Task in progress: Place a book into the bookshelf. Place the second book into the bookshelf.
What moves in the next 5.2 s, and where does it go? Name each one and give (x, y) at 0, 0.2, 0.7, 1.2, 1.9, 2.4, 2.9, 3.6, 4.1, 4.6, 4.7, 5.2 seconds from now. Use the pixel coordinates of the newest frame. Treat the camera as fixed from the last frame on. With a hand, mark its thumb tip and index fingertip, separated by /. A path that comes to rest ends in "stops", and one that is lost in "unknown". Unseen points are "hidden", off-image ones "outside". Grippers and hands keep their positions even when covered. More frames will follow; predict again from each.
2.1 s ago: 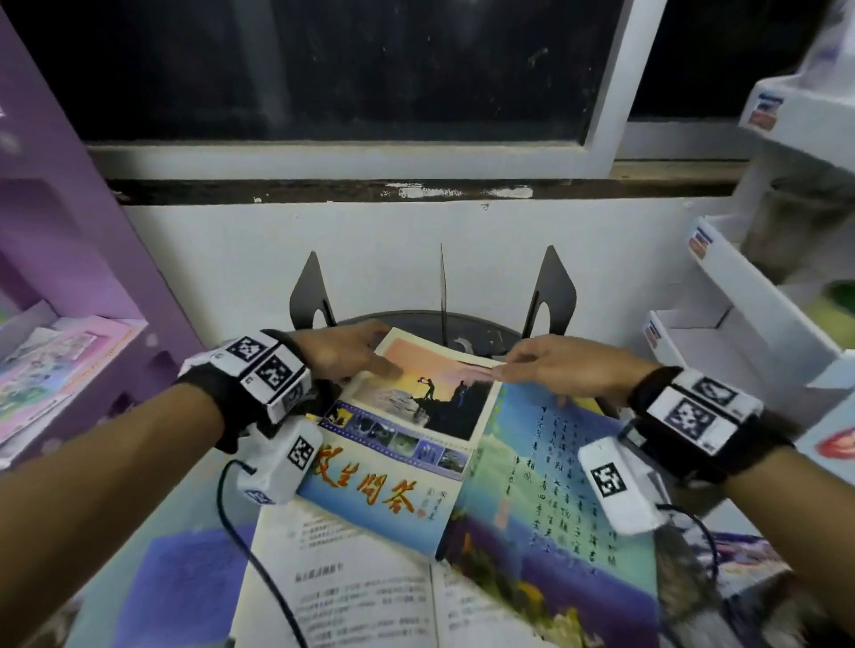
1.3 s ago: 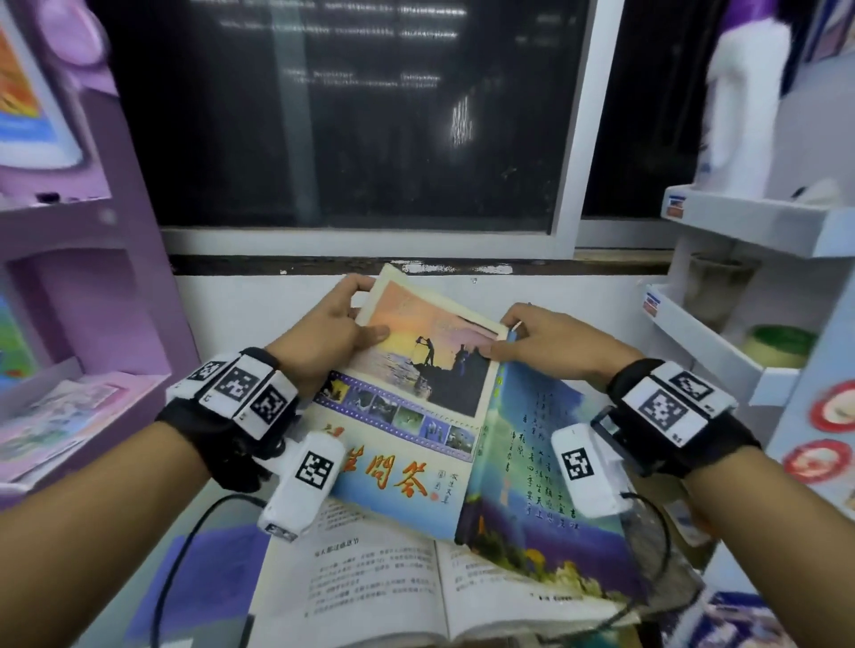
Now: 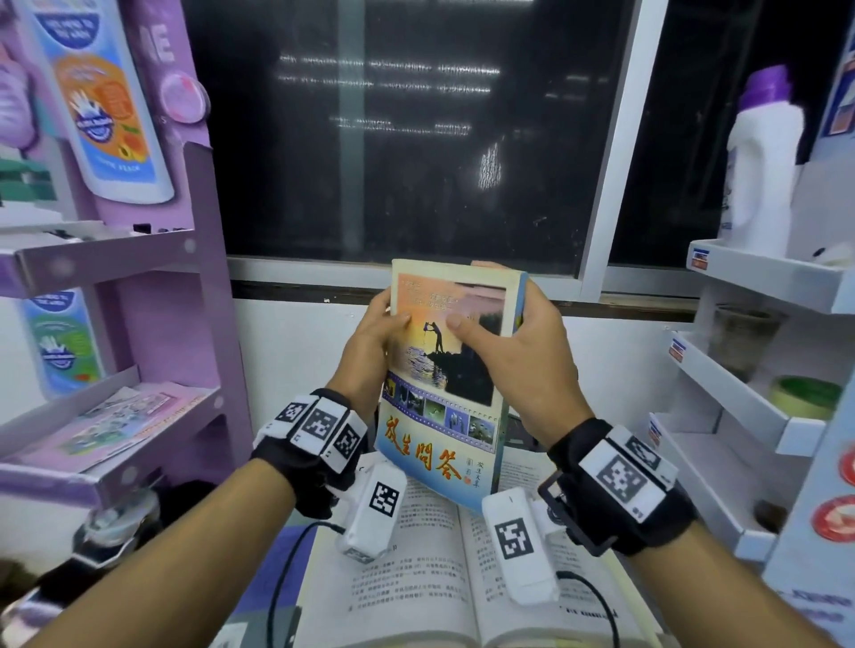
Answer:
thin blue book with sunset cover: (445, 385) (434, 387) (416, 377) (429, 350) (391, 372) (374, 385) (364, 389) (369, 386) (378, 382) stops
cream paperback book: (461, 568) (461, 568) (461, 568) (461, 568) (461, 568) (461, 568) (461, 568) (461, 568) (461, 568) (464, 549) stops
left hand: (408, 309)/(417, 289) (397, 297)/(413, 298) (394, 285)/(407, 295) (371, 324)/(370, 315) (363, 349)/(371, 339) (356, 348)/(369, 338) (353, 359)/(367, 345) (356, 373)/(360, 368) (370, 421)/(372, 423) (399, 477)/(387, 471) (398, 479)/(383, 471) (398, 474)/(384, 449)
right hand: (454, 311)/(472, 277) (438, 309)/(447, 280) (438, 314)/(419, 286) (451, 292)/(442, 282) (401, 332)/(402, 323) (366, 340)/(375, 335) (350, 348)/(359, 348) (358, 361)/(378, 347) (458, 420)/(467, 416) (496, 476)/(505, 446) (495, 476)/(505, 450) (496, 477)/(509, 459)

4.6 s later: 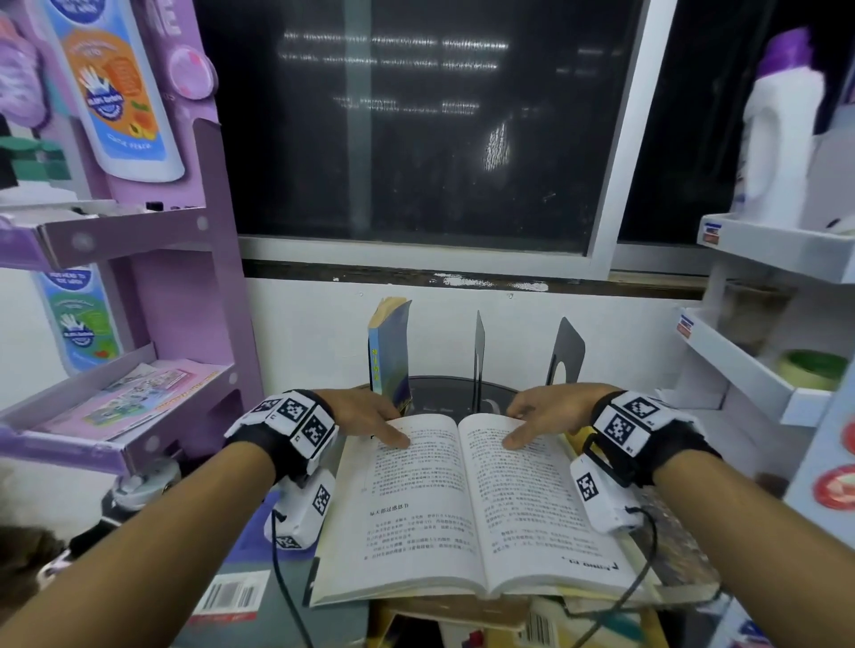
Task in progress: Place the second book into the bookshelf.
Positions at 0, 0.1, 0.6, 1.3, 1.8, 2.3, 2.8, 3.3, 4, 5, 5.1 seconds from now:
cream paperback book: (473, 505) (473, 505) (471, 509) (475, 444) (462, 377) (458, 379) (435, 389) (433, 384) (445, 399) (468, 391) (469, 380)
left hand: (409, 443)/(398, 439) (409, 445)/(394, 439) (409, 441)/(395, 417) (405, 368)/(402, 339) (408, 323)/(387, 296) (420, 306)/(415, 298) (433, 290)/(453, 309) (425, 305)/(430, 303) (397, 293)/(410, 300) (412, 293)/(417, 284) (404, 299)/(405, 288)
right hand: (503, 442)/(512, 416) (502, 442)/(512, 420) (503, 443)/(516, 428) (530, 359)/(533, 352) (527, 314)/(529, 302) (533, 313)/(527, 310) (440, 327)/(451, 314) (418, 329)/(455, 317) (451, 330)/(458, 307) (474, 320)/(465, 294) (475, 312)/(470, 292)

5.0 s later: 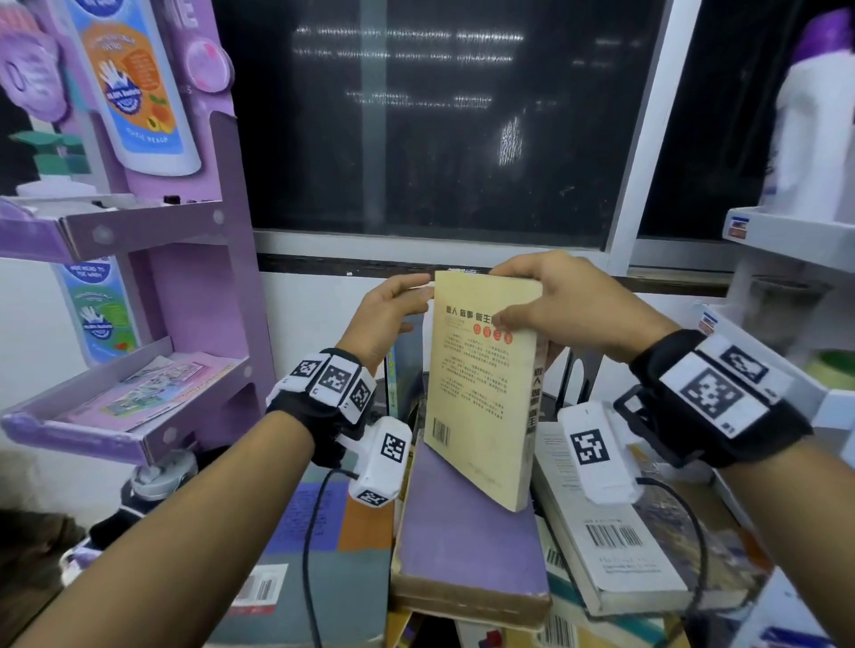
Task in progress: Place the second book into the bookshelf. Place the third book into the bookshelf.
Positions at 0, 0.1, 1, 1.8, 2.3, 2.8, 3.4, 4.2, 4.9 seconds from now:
cream paperback book: (484, 387) (482, 374) (425, 346) (399, 352) (396, 351) (395, 351) (394, 352) (377, 385) (377, 385)
left hand: (430, 287)/(434, 278) (421, 293)/(421, 282) (395, 312)/(399, 305) (394, 310)/(398, 303) (397, 310)/(399, 305) (397, 313)/(399, 305) (385, 317)/(387, 308) (298, 430)/(292, 430) (291, 478)/(287, 479)
right hand: (495, 315)/(486, 288) (495, 306)/(490, 286) (440, 318)/(443, 299) (402, 340)/(410, 317) (392, 369)/(408, 305) (395, 367)/(414, 298) (389, 366)/(415, 317) (334, 449)/(379, 421) (354, 470)/(382, 439)

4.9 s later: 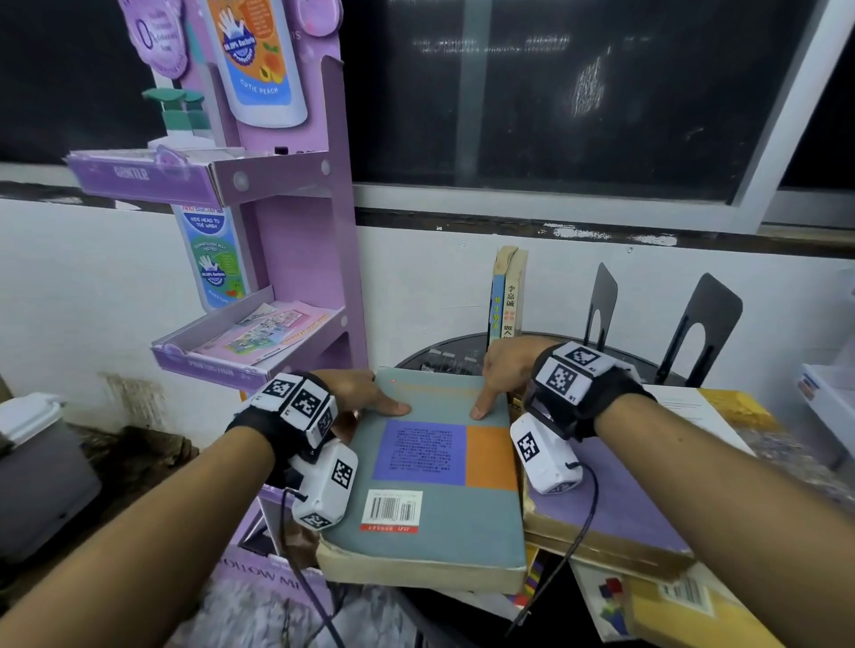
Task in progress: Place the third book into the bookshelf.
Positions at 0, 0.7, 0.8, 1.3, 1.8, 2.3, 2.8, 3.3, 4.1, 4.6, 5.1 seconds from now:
thick grey-green book with blue and orange panel: (430, 465) (416, 404) (418, 390) (446, 357) (441, 358) (460, 323) (569, 303) (632, 303) (593, 278) (563, 291) (546, 307)
left hand: (412, 416)/(402, 418) (386, 348)/(370, 321) (383, 331)/(360, 293) (409, 310)/(374, 244) (384, 263)/(383, 256) (400, 214)/(396, 204) (505, 162)/(505, 158) (557, 179)/(561, 185) (525, 257)/(517, 249) (518, 272)/(512, 256) (520, 271)/(515, 254)
right hand: (469, 415)/(490, 390) (457, 343)/(469, 298) (454, 329)/(469, 280) (491, 281)/(524, 236) (474, 290)/(495, 246) (496, 265)/(492, 205) (609, 237)/(595, 162) (662, 217)/(669, 161) (603, 208)/(618, 178) (571, 244)/(580, 230) (546, 257)/(557, 250)

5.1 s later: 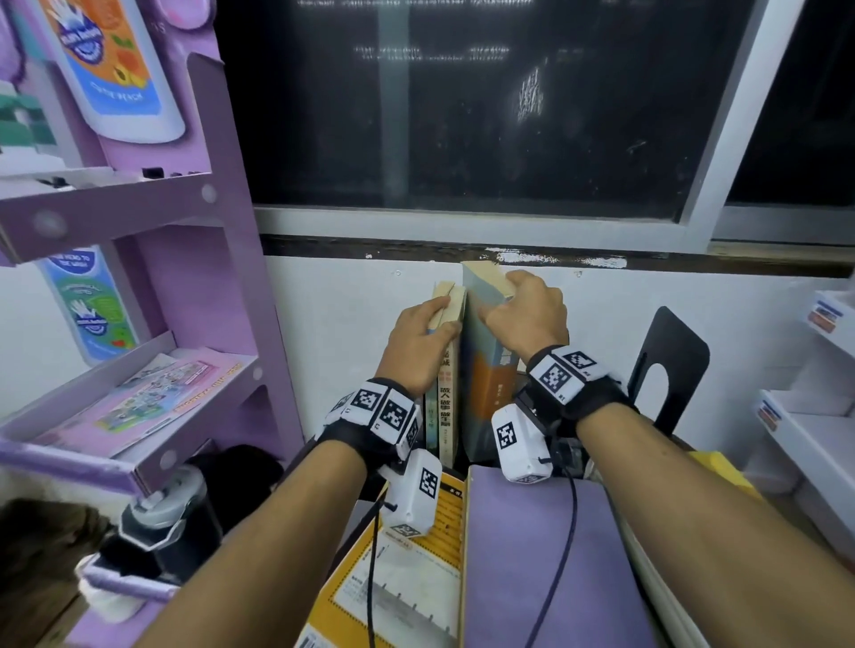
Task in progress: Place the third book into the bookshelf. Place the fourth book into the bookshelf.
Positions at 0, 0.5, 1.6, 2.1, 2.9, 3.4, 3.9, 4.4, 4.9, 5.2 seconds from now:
thick grey-green book with blue and orange panel: (488, 363) (477, 373) (466, 382) (469, 385) (522, 422) stops
thick purple book: (548, 564) (548, 564) (548, 564) (548, 564) (548, 564) (548, 564) (532, 567) (529, 565) (539, 541) (522, 485)
left hand: (453, 320)/(448, 296) (454, 316)/(448, 300) (446, 327)/(433, 297) (445, 327)/(432, 298) (431, 361)/(409, 340) (507, 463)/(476, 448) (523, 539)/(481, 470) (515, 531)/(487, 452) (549, 519)/(528, 431) (532, 474)/(527, 378)
right hand: (484, 300)/(498, 290) (462, 334)/(481, 289) (441, 359)/(477, 286) (441, 360)/(478, 287) (493, 416)/(504, 366) (547, 525)/(554, 453) (551, 577)/(551, 498) (548, 581)/(538, 481) (575, 566)/(571, 453) (542, 505)/(550, 400)

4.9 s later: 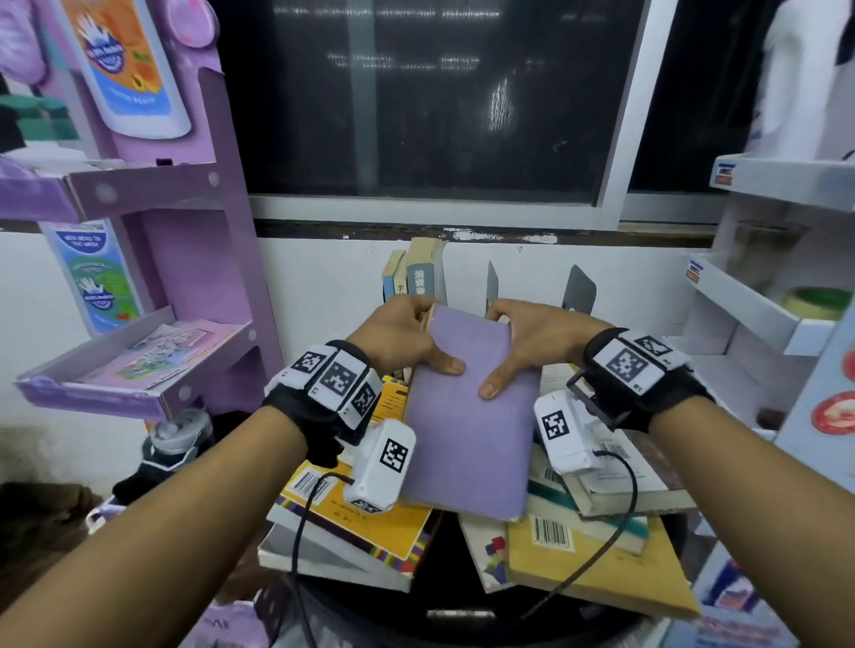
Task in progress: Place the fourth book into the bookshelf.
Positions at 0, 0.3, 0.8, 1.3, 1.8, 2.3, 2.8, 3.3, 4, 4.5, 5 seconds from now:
thick purple book: (470, 412) (455, 368) (434, 373) (434, 373) (428, 371) (421, 377) (419, 384) (441, 365) (479, 321) (464, 328) (458, 331)
left hand: (465, 370)/(455, 325) (451, 336)/(446, 277) (419, 343)/(396, 269) (412, 339)/(403, 287) (414, 343)/(396, 285) (397, 307)/(399, 285) (402, 286)/(402, 284) (404, 255)/(425, 264) (428, 255)/(416, 244) (431, 261)/(422, 249) (429, 260)/(421, 251)
right hand: (480, 396)/(485, 339) (458, 355)/(468, 302) (428, 341)/(442, 298) (446, 341)/(448, 287) (439, 339)/(442, 286) (421, 346)/(426, 293) (400, 361)/(414, 303) (439, 330)/(448, 306) (480, 285)/(491, 272) (455, 293)/(469, 281) (442, 297)/(459, 288)

